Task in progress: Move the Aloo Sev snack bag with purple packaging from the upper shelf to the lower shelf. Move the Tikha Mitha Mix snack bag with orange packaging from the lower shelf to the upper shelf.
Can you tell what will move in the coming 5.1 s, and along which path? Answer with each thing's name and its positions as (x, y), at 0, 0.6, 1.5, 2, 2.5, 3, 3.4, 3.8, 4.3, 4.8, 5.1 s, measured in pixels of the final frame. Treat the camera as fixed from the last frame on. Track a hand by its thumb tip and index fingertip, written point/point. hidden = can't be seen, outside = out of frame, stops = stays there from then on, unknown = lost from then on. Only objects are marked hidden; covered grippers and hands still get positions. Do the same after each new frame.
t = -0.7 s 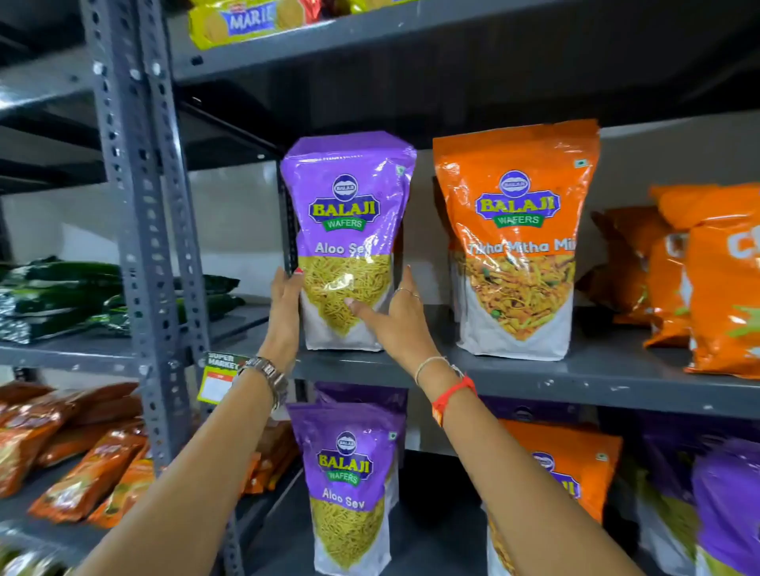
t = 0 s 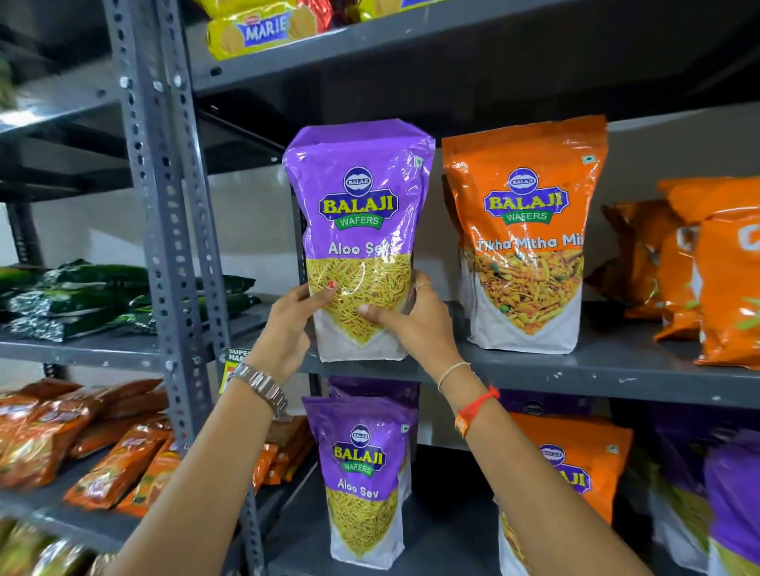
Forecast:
purple Balaji Aloo Sev bag: (360, 240) (404, 388) (428, 493) stops
orange Balaji Tikha Mitha Mix bag: (565, 489) (565, 489) (565, 489) (565, 489) (550, 494) (546, 518) (488, 424) (401, 259) (350, 236) (351, 244) (350, 308)
left hand: (337, 290)/(340, 282) (404, 483)/(376, 438) (448, 565)/(403, 565) outside/(442, 546) (542, 560)/(510, 514) outside/(501, 548) (472, 522)/(450, 473) (379, 332)/(366, 304) (326, 281)/(319, 269) (332, 291)/(323, 281) (317, 306)/(295, 293)
right hand: (357, 307)/(393, 277) (431, 484)/(446, 429) (462, 571)/(473, 516) (547, 555)/(588, 535) outside/(587, 549) outside (505, 561)/(540, 513) (402, 356)/(443, 326) (347, 290)/(370, 286) (355, 298)/(378, 290) (394, 350)/(409, 328)

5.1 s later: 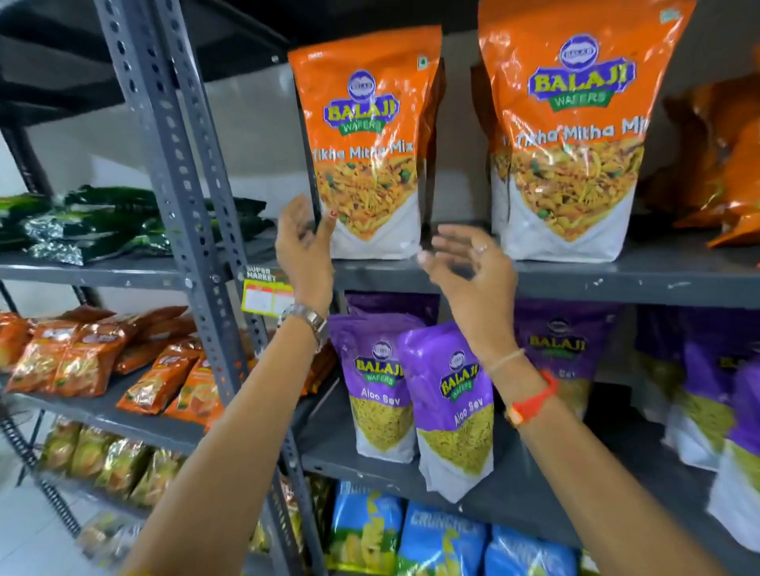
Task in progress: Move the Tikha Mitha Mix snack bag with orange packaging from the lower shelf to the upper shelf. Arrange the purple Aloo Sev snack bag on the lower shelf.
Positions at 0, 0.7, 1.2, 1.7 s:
purple Balaji Aloo Sev bag: (452, 406) (449, 391) (514, 385) (567, 400)
left hand: (334, 214)/(309, 203) (437, 445)/(422, 427) (478, 418)/(480, 413) (526, 431)/(527, 430)
right hand: (419, 257)/(435, 234) (473, 424)/(480, 407) (523, 423)/(536, 422) (576, 438)/(592, 449)

